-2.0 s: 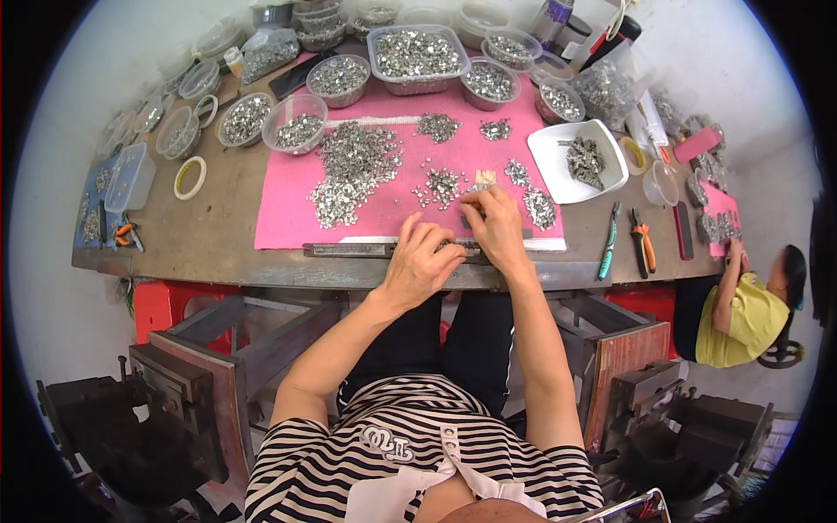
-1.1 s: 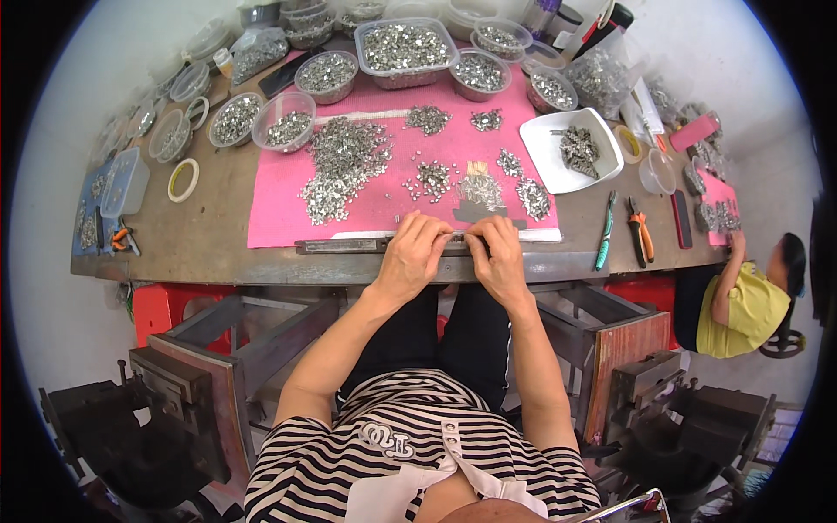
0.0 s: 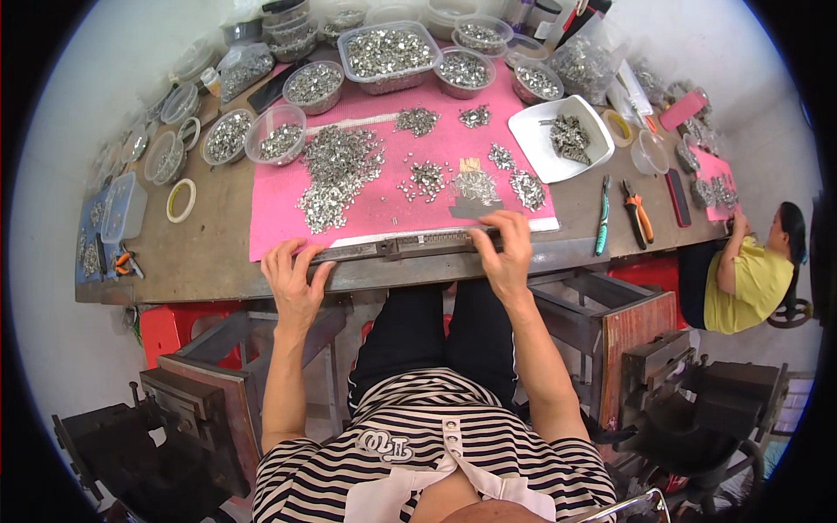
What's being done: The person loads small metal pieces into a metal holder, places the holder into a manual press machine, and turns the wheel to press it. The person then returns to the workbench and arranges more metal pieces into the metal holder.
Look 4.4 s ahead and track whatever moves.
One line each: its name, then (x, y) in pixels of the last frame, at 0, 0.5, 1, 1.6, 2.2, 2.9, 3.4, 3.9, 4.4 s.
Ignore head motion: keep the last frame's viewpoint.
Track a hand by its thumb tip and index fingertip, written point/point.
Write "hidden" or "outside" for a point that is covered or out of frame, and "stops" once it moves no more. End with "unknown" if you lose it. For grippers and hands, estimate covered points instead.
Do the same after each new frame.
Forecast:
hinged metal holder bar: (399, 247) (461, 242) (456, 248) (455, 242) (445, 247) (418, 247) (420, 248) (457, 243) (450, 255)
left hand: (327, 264)/(314, 245) (447, 255)/(449, 231) (439, 255)/(440, 233) (438, 249)/(438, 228) (420, 265)/(413, 245) (385, 273)/(374, 251) (400, 271)/(396, 249) (446, 251)/(448, 229) (444, 259)/(452, 244)
right hand: (472, 231)/(485, 221) (495, 239)/(502, 225) (491, 246)/(492, 240) (493, 238)/(497, 231) (490, 237)/(495, 227) (455, 237)/(467, 224) (437, 240)/(452, 220) (495, 239)/(498, 228) (482, 266)/(486, 261)

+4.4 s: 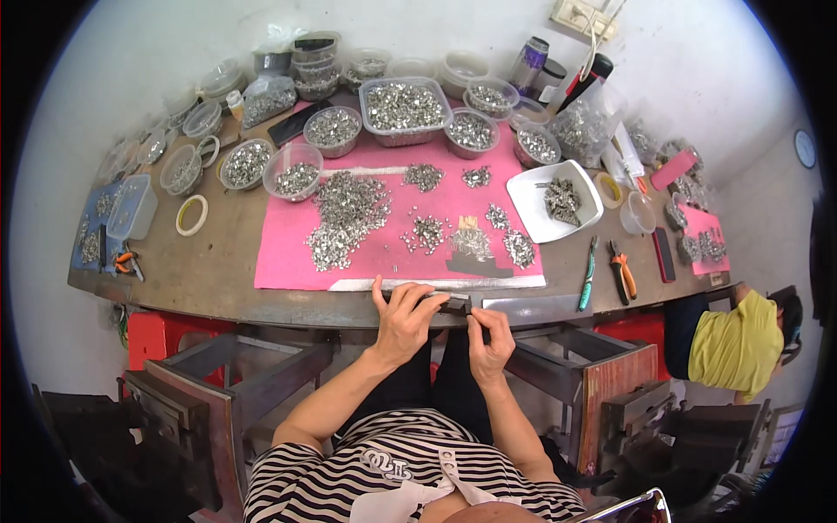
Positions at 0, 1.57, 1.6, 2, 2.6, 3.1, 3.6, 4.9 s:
left hand: (436, 307)/(445, 293) (425, 263)/(421, 260) (424, 262)/(422, 259) (422, 263)/(421, 259) (444, 292)/(444, 287) (444, 297)/(444, 291) (438, 303)/(437, 283) (439, 302)/(439, 286)
right hand: (471, 316)/(475, 311) (463, 272)/(468, 269) (462, 271)/(468, 268) (454, 273)/(459, 270) (456, 273)/(462, 272) (453, 271)/(455, 266) stops

